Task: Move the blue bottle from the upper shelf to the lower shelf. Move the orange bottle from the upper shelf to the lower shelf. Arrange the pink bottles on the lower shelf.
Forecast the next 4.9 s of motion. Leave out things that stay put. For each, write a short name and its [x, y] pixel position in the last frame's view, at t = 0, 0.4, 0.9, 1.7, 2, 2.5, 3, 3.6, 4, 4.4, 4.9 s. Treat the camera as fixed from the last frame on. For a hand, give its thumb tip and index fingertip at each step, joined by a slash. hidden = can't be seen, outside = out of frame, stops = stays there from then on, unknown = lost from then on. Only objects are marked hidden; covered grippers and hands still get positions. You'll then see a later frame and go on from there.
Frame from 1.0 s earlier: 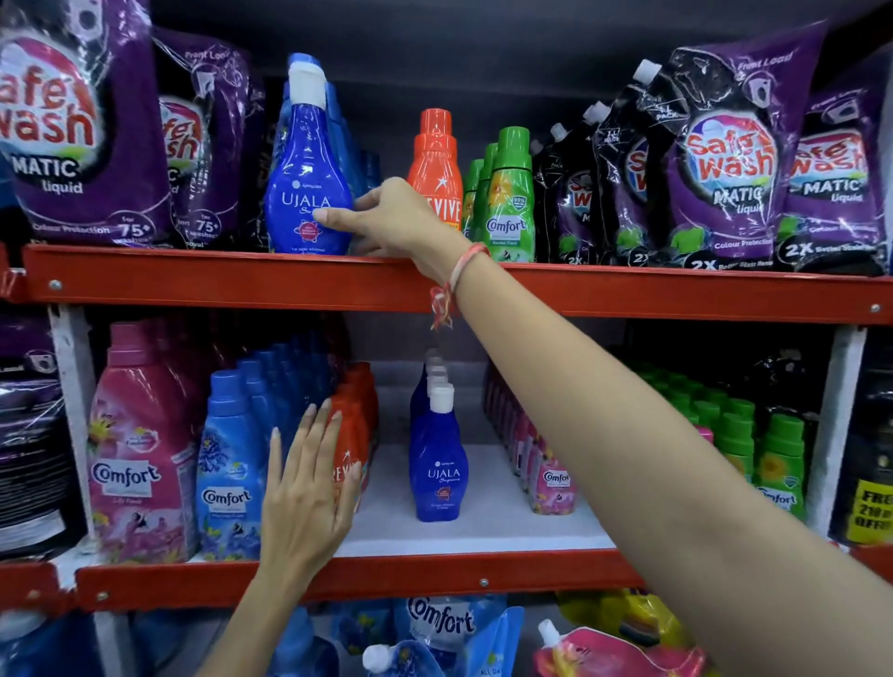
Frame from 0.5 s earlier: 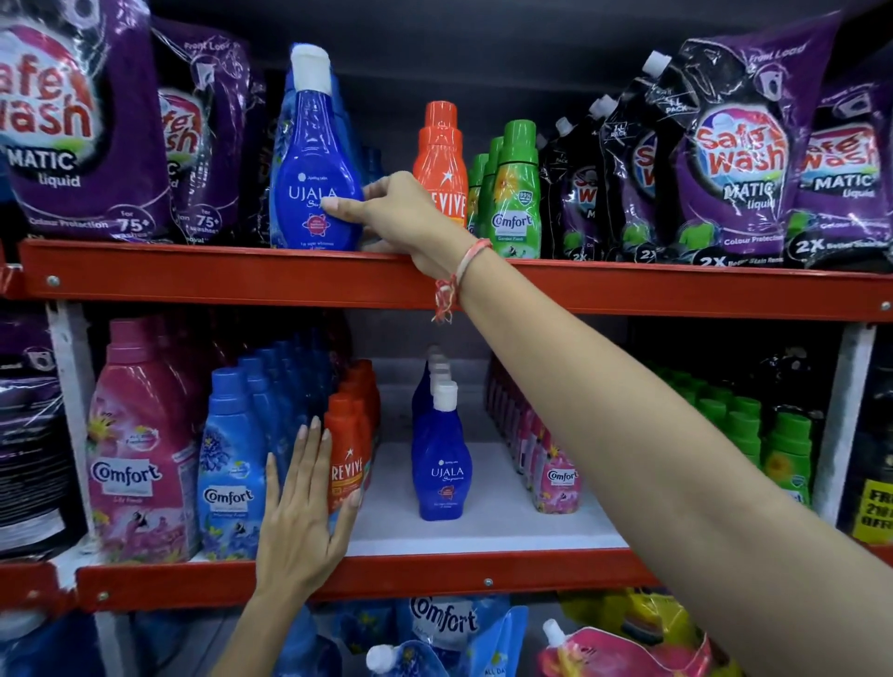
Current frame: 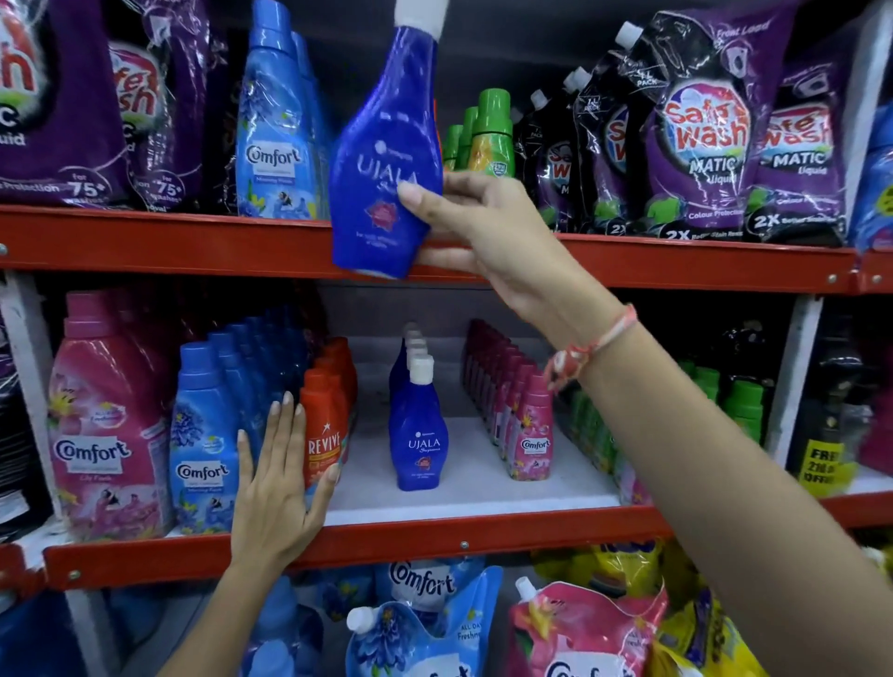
dark blue Ujala bottle: [388, 161] [432, 388] [449, 453] stops
orange Revive bottle: [413, 150] [413, 150] [413, 150] [413, 150] [412, 156] [436, 122] [390, 334] [346, 457] stops
small pink Comfort bottle: [631, 477] [631, 477] [631, 477] [631, 477] [631, 477] [631, 477] [631, 477] [631, 477] [631, 477] [631, 477] [659, 444]
left hand: [332, 459]/[294, 404] [333, 463]/[297, 407] [338, 464]/[296, 408] [343, 471]/[299, 410] [361, 504]/[295, 421] [359, 502]/[288, 424] [360, 511]/[288, 427] [361, 527]/[284, 433] [362, 528]/[287, 433] stops
right hand: [404, 193]/[410, 192] [445, 414]/[450, 379] [455, 471]/[465, 445] [467, 246]/[468, 232] [392, 196]/[425, 185] [409, 141]/[435, 151] [369, 361]/[400, 334] [326, 479]/[363, 448] [347, 486]/[368, 448] [572, 441]/[594, 419] [621, 459]/[682, 449]

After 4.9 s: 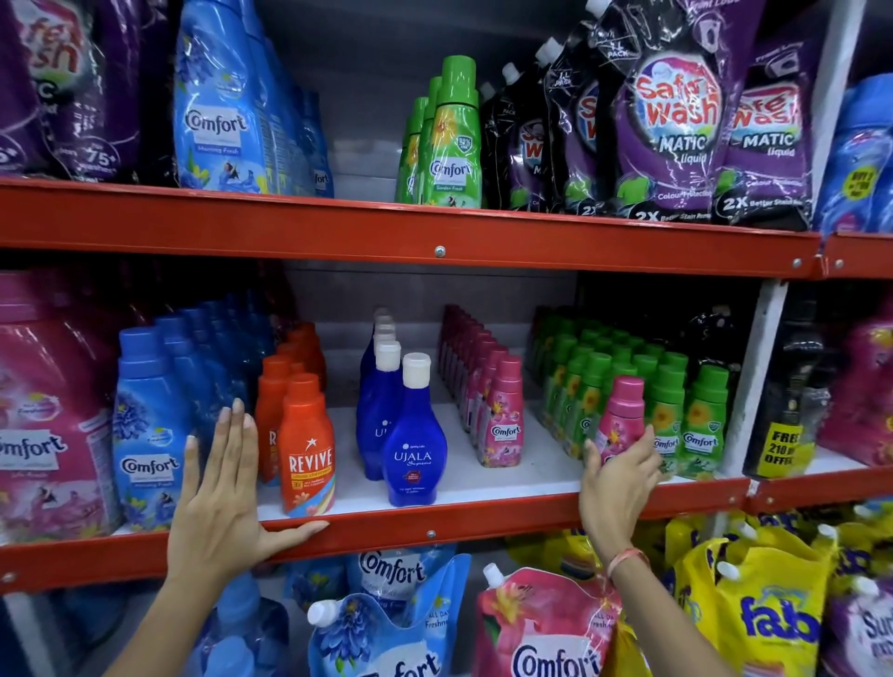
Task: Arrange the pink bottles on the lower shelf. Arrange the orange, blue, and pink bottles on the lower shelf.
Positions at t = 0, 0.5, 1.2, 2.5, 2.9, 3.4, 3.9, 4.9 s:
dark blue Ujala bottle: [414, 444] [414, 444] [414, 444] [414, 444] [414, 444] [412, 443] [392, 445] [393, 445]
orange Revive bottle: [306, 451] [306, 451] [306, 451] [270, 453] stops
small pink Comfort bottle: [622, 430] [516, 425] [515, 441] stops
left hand: [325, 518]/[251, 426] [323, 521]/[252, 426] [282, 478]/[238, 419] [231, 450]/[254, 441] [332, 443]/[344, 435] [369, 435]/[400, 423] [350, 429]/[377, 455] [505, 411]/[517, 429]
right hand: [589, 444]/[649, 433] [486, 437]/[543, 418] [368, 428]/[373, 411] [298, 442]/[284, 464] [437, 431]/[424, 433] [440, 423]/[431, 424] [419, 422]/[403, 431] [548, 419]/[539, 418]

